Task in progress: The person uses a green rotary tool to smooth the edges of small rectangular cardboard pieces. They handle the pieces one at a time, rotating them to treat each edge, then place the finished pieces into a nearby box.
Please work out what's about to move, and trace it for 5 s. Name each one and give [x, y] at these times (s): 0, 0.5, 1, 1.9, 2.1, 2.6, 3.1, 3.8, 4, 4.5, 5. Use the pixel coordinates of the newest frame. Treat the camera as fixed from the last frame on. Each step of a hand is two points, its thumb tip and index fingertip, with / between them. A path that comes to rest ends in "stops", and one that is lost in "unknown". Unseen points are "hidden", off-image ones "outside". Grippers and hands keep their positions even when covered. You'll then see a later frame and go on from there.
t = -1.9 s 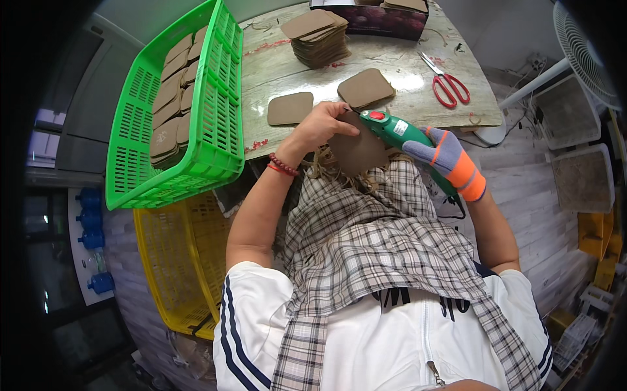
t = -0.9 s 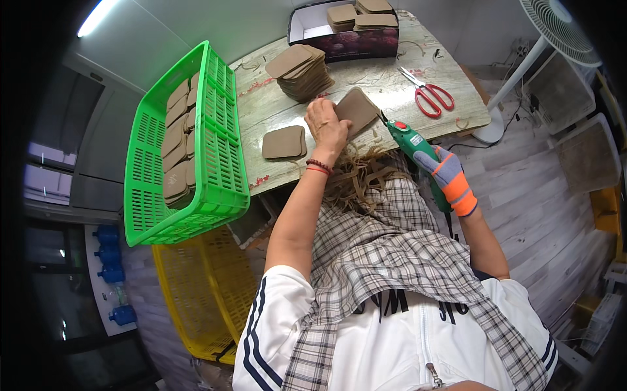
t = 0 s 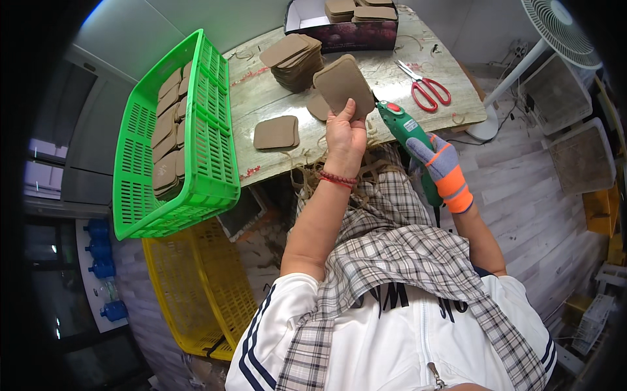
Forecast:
green electric cutting tool: [411, 137] [424, 129] [423, 146] [407, 154] [404, 152] [402, 141] [412, 147] [412, 137] [411, 137] [417, 128] [425, 141]
brown cardboard piece: [344, 88] [364, 111] [355, 130] [336, 142] [345, 152] [272, 133] stops
brown cardboard piece: hidden [330, 100] [330, 100] [330, 100] [330, 100] [330, 100] [334, 98] [332, 80] [334, 80] [361, 103] [349, 116]
left hand: [350, 100]/[337, 90] [366, 123]/[359, 110] [347, 137]/[349, 122] [330, 130]/[331, 122] [341, 139]/[343, 130] [262, 127]/[260, 117] [330, 109]/[315, 99] [337, 92]/[327, 84] [339, 91]/[329, 83] [364, 116]/[356, 106] [338, 127]/[337, 112]
right hand: [409, 142]/[410, 144] [424, 131]/[421, 133] [418, 151]/[421, 148] [404, 160]/[406, 156] [400, 160]/[403, 156] [400, 148]/[403, 147] [409, 152]/[412, 150] [408, 142]/[411, 141] [408, 142]/[408, 140] [413, 132]/[418, 136] [423, 149]/[424, 144]

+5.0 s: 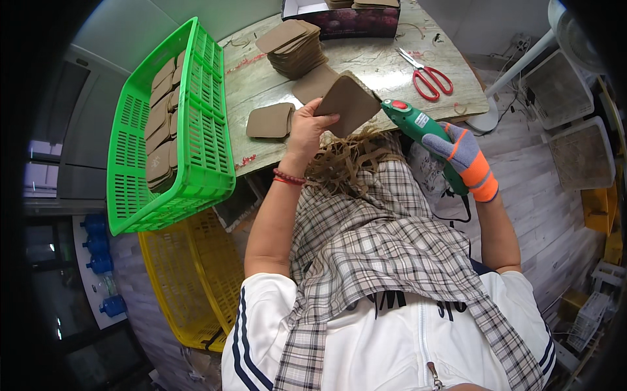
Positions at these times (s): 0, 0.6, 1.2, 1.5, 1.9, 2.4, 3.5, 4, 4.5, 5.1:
green electric cutting tool: [427, 131] [414, 134] [405, 146] [398, 144] [404, 133] [415, 137] [412, 124] [424, 116] [425, 136] [414, 141]
brown cardboard piece: [349, 104] [339, 132] [328, 134] [341, 152] [266, 120] stops
brown cardboard piece: [315, 85] [315, 85] [315, 85] [315, 85] [315, 85] [323, 83] [345, 67] [363, 96] [353, 115] [333, 130]
left hand: [337, 115]/[337, 99] [329, 132]/[330, 117] [324, 124]/[325, 112] [341, 139]/[346, 126] [257, 115]/[255, 106] [315, 96]/[300, 87] [347, 81]/[338, 73] [364, 108]/[355, 95] [341, 121]/[344, 105] [323, 126]/[322, 112]
right hand: [425, 139]/[426, 134] [412, 143]/[417, 143] [403, 154]/[404, 152] [395, 152]/[396, 148] [402, 142]/[402, 140] [413, 140]/[414, 139] [411, 131]/[414, 133] [421, 120]/[422, 122] [422, 143]/[423, 138] [414, 147]/[414, 146]

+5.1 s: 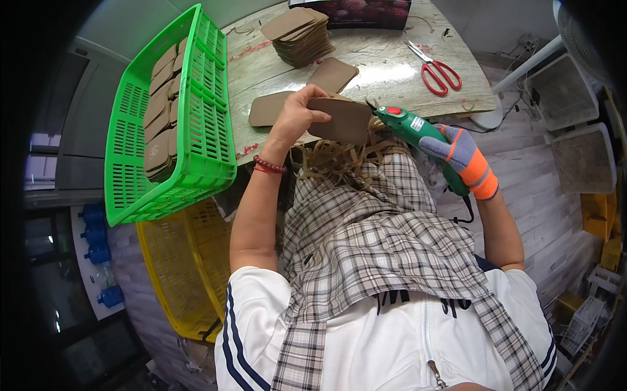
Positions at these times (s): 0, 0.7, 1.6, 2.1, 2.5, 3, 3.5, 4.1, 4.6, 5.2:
green electric cutting tool: [422, 135] [411, 138] [418, 131] [425, 126] [418, 123] [426, 113] [435, 130] [425, 129] [419, 139] [405, 128]
brown cardboard piece: [340, 120] [351, 139] [274, 109] stops
brown cardboard piece: [332, 76] [332, 76] [334, 76] [343, 69] [341, 63] [366, 84] [356, 99] [355, 122] [341, 119] [357, 139]
left hand: [328, 116]/[328, 101] [350, 127]/[353, 113] [321, 87]/[306, 79] [343, 79]/[334, 75] [344, 73]/[337, 68] [370, 98]/[362, 86] [343, 108]/[345, 95] [343, 124]/[345, 111] [333, 106]/[332, 97] [356, 128]/[362, 118]
right hand: [422, 141]/[422, 140] [408, 145]/[408, 141] [418, 136]/[421, 136] [425, 131]/[427, 130] [417, 128]/[418, 130] [422, 120]/[425, 122] [434, 136]/[434, 133] [423, 137]/[425, 137] [417, 145]/[418, 142] [404, 137]/[407, 136]

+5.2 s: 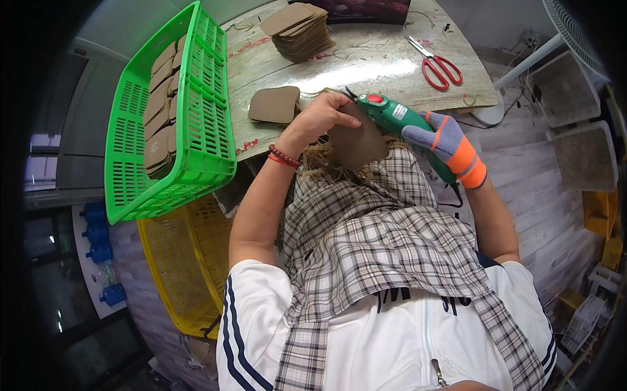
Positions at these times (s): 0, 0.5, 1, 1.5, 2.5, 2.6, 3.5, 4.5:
green electric cutting tool: [406, 122] [409, 116] [413, 107] [424, 116] [394, 79] [402, 83] stops
brown cardboard piece: [357, 134] [318, 71] [349, 74] [273, 107] hidden hidden hidden hidden
small stack of brown cardboard pieces: [275, 108] [275, 108] [275, 108] [275, 108] [295, 88] [295, 83] [235, 75] [240, 129]
tangle of brown trimming strips: [335, 164] [335, 164] [335, 164] [335, 164] [335, 164] [335, 164] [323, 167] [418, 143]
left hand: [356, 123]/[362, 113] [328, 80]/[316, 70] [362, 88]/[347, 74] [264, 108]/[261, 91] [288, 104]/[279, 86] [288, 98]/[280, 79] [237, 82]/[228, 69] [234, 141]/[233, 116]
right hand: [404, 131]/[408, 130] [406, 123]/[410, 124] [410, 115]/[417, 116] [423, 123]/[426, 122] [372, 86]/[384, 46] [350, 102]/[354, 50] [288, 173]/[275, 124] [431, 141]/[428, 135]

